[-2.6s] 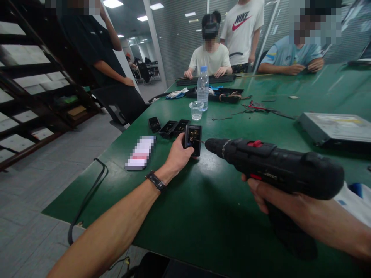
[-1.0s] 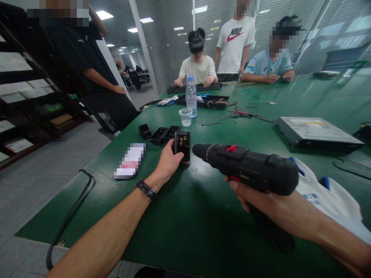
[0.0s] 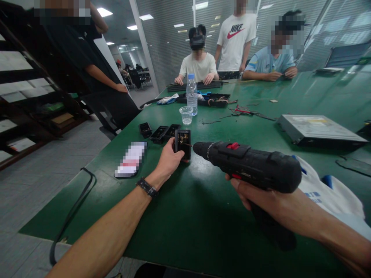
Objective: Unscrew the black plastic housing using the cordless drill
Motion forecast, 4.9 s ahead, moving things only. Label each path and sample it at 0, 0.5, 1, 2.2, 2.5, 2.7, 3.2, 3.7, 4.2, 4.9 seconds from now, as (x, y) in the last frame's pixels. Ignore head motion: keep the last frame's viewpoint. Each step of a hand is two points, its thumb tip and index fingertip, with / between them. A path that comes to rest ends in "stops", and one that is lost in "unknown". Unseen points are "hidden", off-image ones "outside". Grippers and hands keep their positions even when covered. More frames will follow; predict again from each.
right hand: (231, 179)/(231, 186) (231, 181)/(229, 185) (231, 185)/(230, 188) (229, 185)/(228, 185) (230, 183)/(227, 186) (230, 182)/(226, 181) (230, 181)/(230, 185) (231, 178)/(231, 188) (232, 181)/(237, 192) (231, 179)/(238, 193)

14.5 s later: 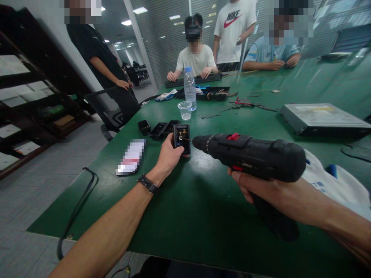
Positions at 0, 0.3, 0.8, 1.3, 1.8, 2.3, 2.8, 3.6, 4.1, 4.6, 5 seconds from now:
black and red cordless drill: (253, 157) (253, 156) (253, 156) (253, 156) (253, 156) (253, 156) (256, 157) (254, 154) (253, 152) (251, 151) (250, 149)
left hand: (185, 149)/(183, 135) (185, 149)/(183, 136) (185, 149)/(183, 136) (185, 149)/(183, 136) (185, 149)/(183, 136) (185, 149)/(183, 136) (184, 149)/(183, 137) (186, 148)/(183, 136) (188, 144)/(181, 130) (191, 154)/(188, 134) (187, 152)/(188, 135)
right hand: (233, 173)/(234, 182) (233, 172)/(235, 181) (233, 171)/(236, 182) (233, 171)/(238, 183) (234, 171)/(238, 184) (233, 172)/(237, 185) (232, 172)/(244, 190) (232, 170)/(241, 186) (234, 168)/(237, 183) (236, 169)/(245, 186) unknown

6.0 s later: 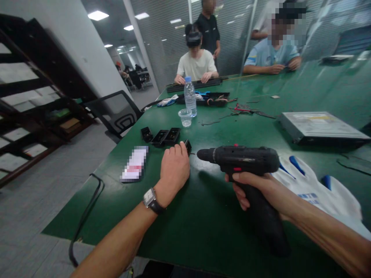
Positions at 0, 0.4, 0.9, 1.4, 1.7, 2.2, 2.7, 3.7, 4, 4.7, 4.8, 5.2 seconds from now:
black and red cordless drill: (243, 161) (245, 160) (243, 161) (246, 163) (245, 164) (243, 167) (243, 171) (249, 173) (249, 173) (252, 171) stops
black plastic housing with brass contacts: (188, 148) (186, 146) (185, 151) (184, 148) (181, 145) (181, 145) (180, 143) (180, 144) (181, 145) stops
left hand: (187, 159)/(184, 143) (184, 159)/(186, 144) (188, 160)/(182, 152) (186, 153)/(180, 143) (186, 153)/(177, 142) (190, 150)/(183, 141) (191, 150)/(183, 143) (193, 150)/(183, 143) (193, 151)/(183, 143) (195, 152)/(186, 144) stops
right hand: (234, 180)/(231, 182) (233, 175)/(230, 182) (233, 177)/(231, 182) (231, 181)/(231, 188) (230, 179)/(226, 188) (228, 184)/(227, 191) (233, 199)/(223, 193) (231, 195)/(228, 198) (230, 194)/(224, 196) (231, 192)/(226, 193) stops

